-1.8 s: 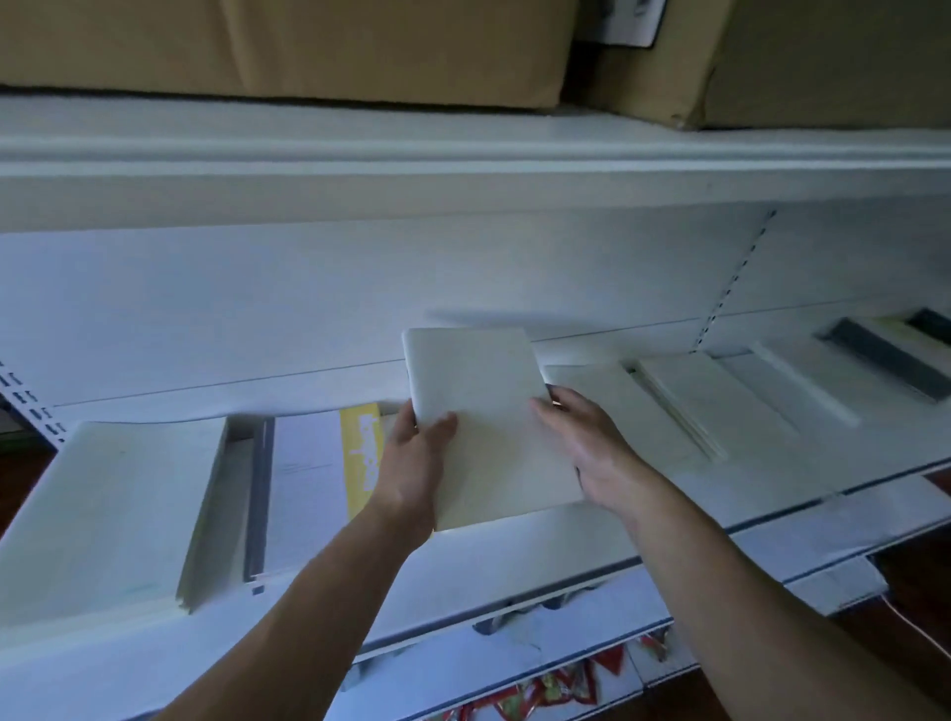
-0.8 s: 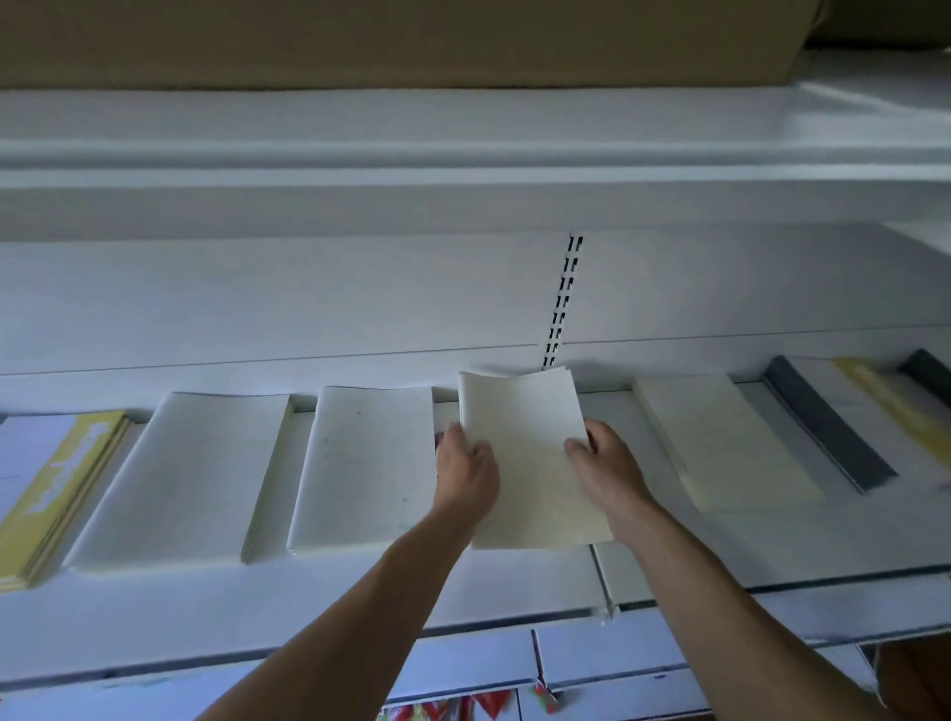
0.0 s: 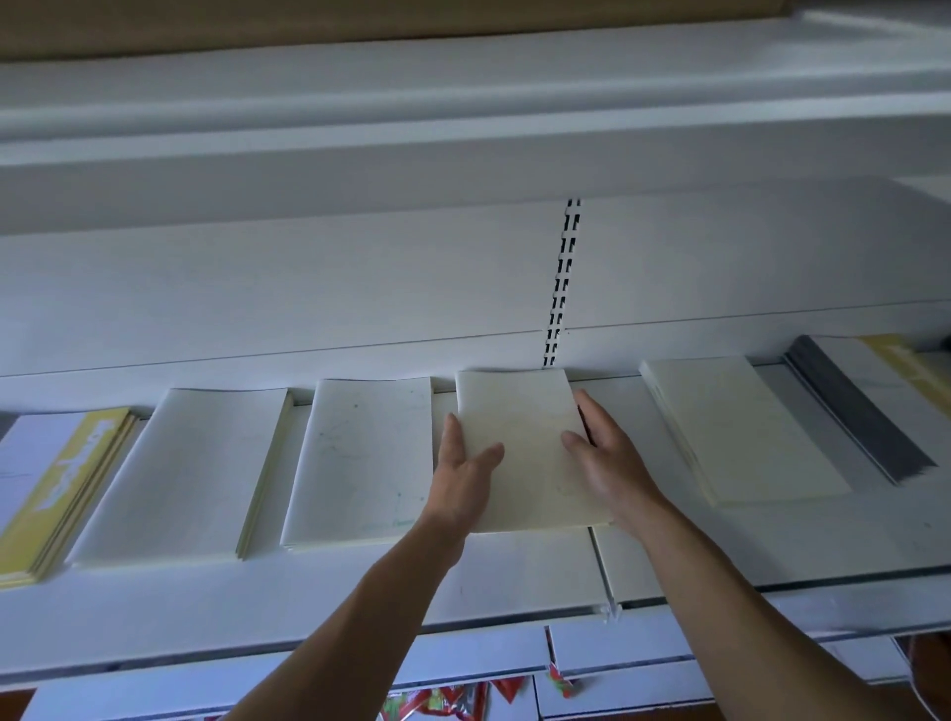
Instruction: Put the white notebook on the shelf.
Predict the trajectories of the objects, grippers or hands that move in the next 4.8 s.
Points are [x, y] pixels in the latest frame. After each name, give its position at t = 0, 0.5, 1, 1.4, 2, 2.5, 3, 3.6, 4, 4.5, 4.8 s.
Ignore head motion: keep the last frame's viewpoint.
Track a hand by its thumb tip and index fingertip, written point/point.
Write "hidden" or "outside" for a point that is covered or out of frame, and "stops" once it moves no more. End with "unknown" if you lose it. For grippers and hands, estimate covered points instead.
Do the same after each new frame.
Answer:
left hand: [495, 444]/[474, 412] [501, 435]/[471, 405] [524, 431]/[478, 393] [267, 477]/[264, 436] outside outside outside outside outside outside outside
right hand: [562, 436]/[564, 396] [557, 441]/[565, 392] [576, 414]/[569, 389] [360, 401]/[354, 384] outside outside outside outside outside outside outside

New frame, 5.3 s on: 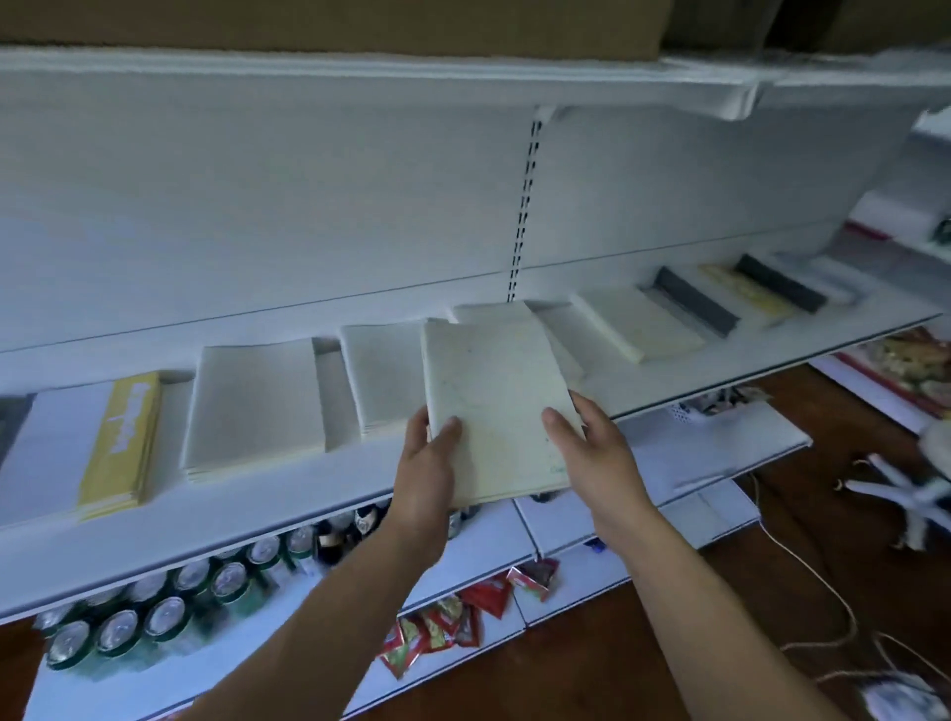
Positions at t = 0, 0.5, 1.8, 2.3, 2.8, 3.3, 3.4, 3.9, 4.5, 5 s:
white notebook: [498, 407] [628, 340] [644, 316] [645, 312] [632, 312] stops
left hand: [454, 418]/[453, 397] [592, 344]/[590, 330] [633, 317]/[595, 309] [641, 313]/[607, 299] [548, 360]/[522, 350] outside outside outside outside outside
right hand: [544, 406]/[545, 388] [671, 346]/[665, 343] [668, 313]/[664, 291] [661, 317]/[656, 295] [575, 313]/[563, 302] [124, 520]/[116, 499] [33, 551]/[29, 526] outside outside outside

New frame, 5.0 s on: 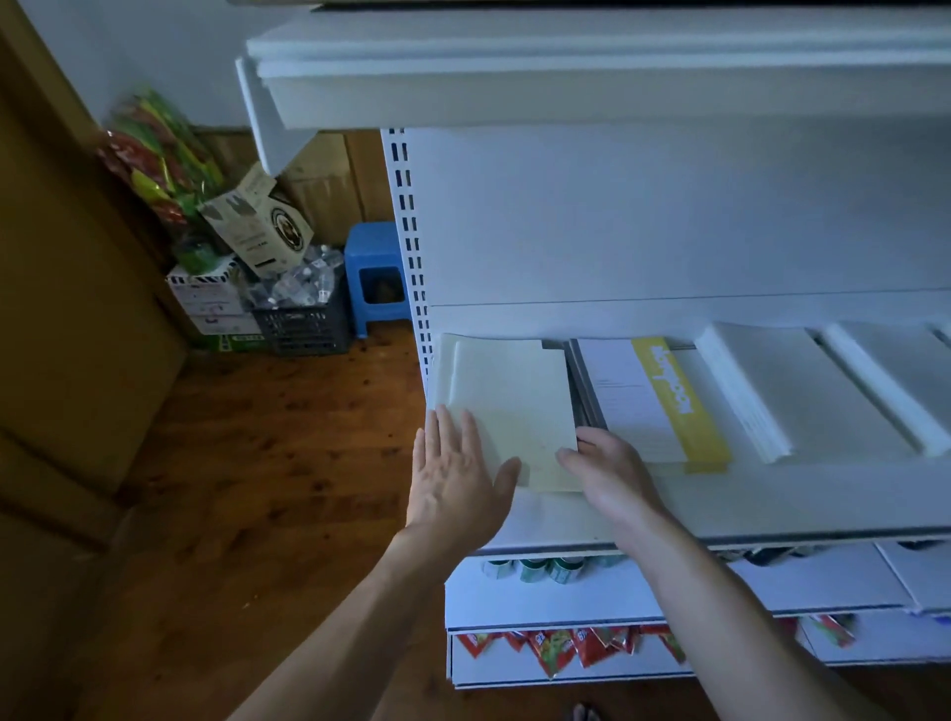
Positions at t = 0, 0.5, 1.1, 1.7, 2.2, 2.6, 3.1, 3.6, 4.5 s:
white notebook: [513, 413] [517, 408] [502, 391] [729, 404] outside outside outside outside outside
left hand: [514, 451]/[463, 400] [506, 417]/[488, 404] [476, 413]/[469, 397] [704, 444]/[706, 417] outside outside outside outside outside
right hand: [560, 457]/[556, 459] [551, 458]/[554, 435] [548, 451]/[544, 431] [830, 441]/[805, 473] outside outside outside outside outside

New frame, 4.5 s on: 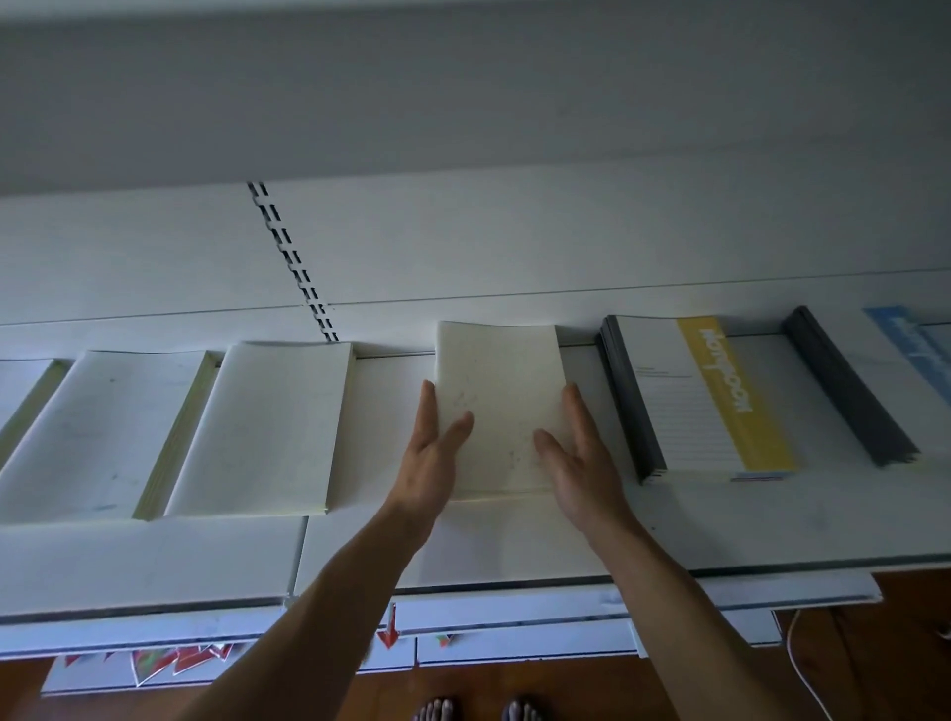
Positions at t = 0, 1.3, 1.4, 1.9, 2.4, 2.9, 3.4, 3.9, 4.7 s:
left hand: [475, 413]/[437, 380] outside outside outside outside outside outside outside outside
right hand: [537, 430]/[567, 380] outside outside outside outside outside outside outside outside

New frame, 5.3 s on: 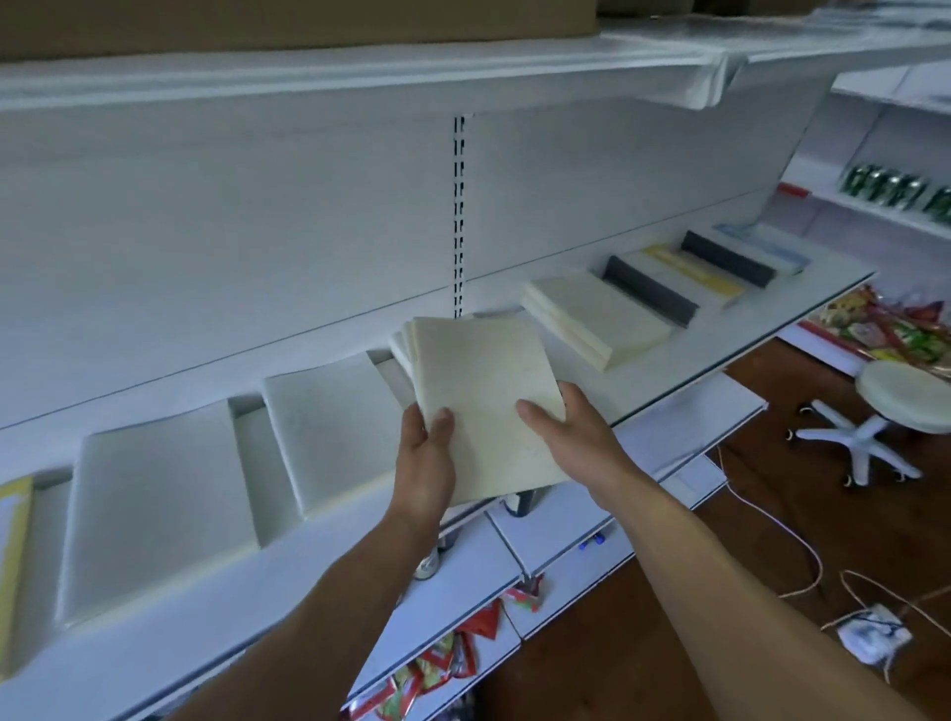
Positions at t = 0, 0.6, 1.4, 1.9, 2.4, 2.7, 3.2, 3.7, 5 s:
white notebook: [486, 406] [465, 366] [458, 381] [463, 377] [463, 375] [472, 367] stops
left hand: [442, 409]/[449, 399] [443, 363]/[428, 360] [443, 370]/[420, 358] [452, 356]/[413, 363] [444, 356]/[409, 359] [299, 495]/[278, 476] outside outside outside
right hand: [522, 398]/[529, 388] [497, 348]/[500, 343] [496, 362]/[493, 329] [502, 349]/[491, 341] [492, 349]/[488, 333] [381, 404]/[375, 385] outside outside outside

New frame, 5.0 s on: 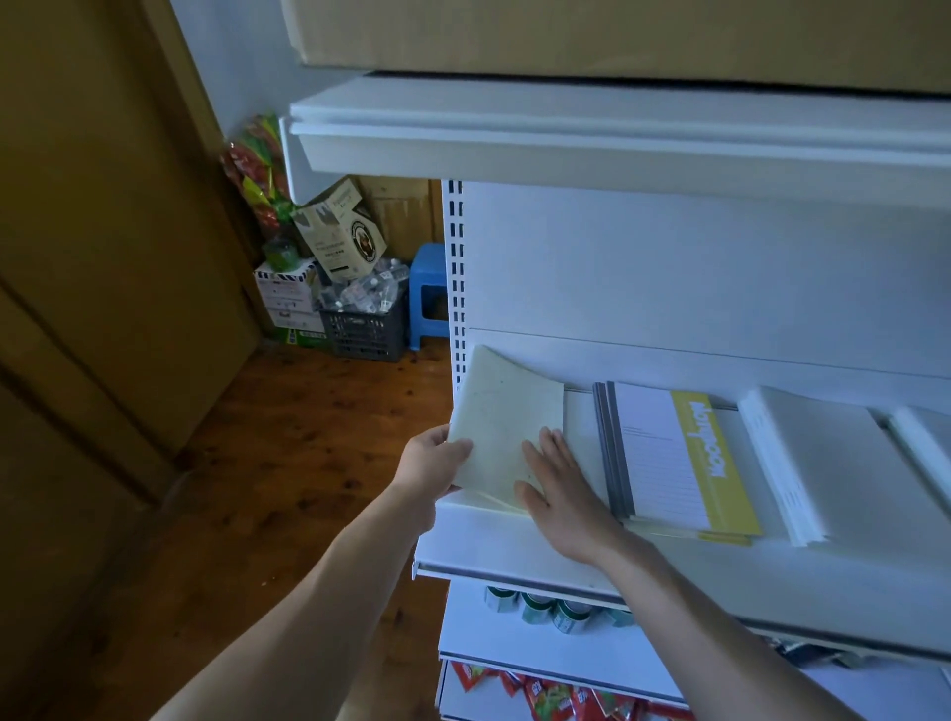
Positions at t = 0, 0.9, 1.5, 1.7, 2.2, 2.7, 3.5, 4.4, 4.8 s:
white notebook: [508, 428] [708, 420] [857, 460] [840, 472] [836, 467] [860, 467] stops
white notebook: hidden [504, 444] [504, 444] [504, 444] [504, 444] [504, 444] [505, 434] [548, 389] [853, 422]
left hand: [472, 437]/[474, 429] [673, 433]/[673, 425] [841, 472]/[797, 438] [838, 468]/[775, 434] [850, 456]/[797, 427] [714, 451]/[699, 429] [473, 467]/[452, 451] [506, 441]/[518, 424] [880, 470]/[840, 420]
right hand: [519, 477]/[526, 434] [772, 455]/[778, 434] outside/[944, 464] [919, 503]/[930, 464] [905, 497]/[916, 451] [774, 437]/[753, 414] [505, 481]/[517, 443] [597, 427]/[591, 398] outside

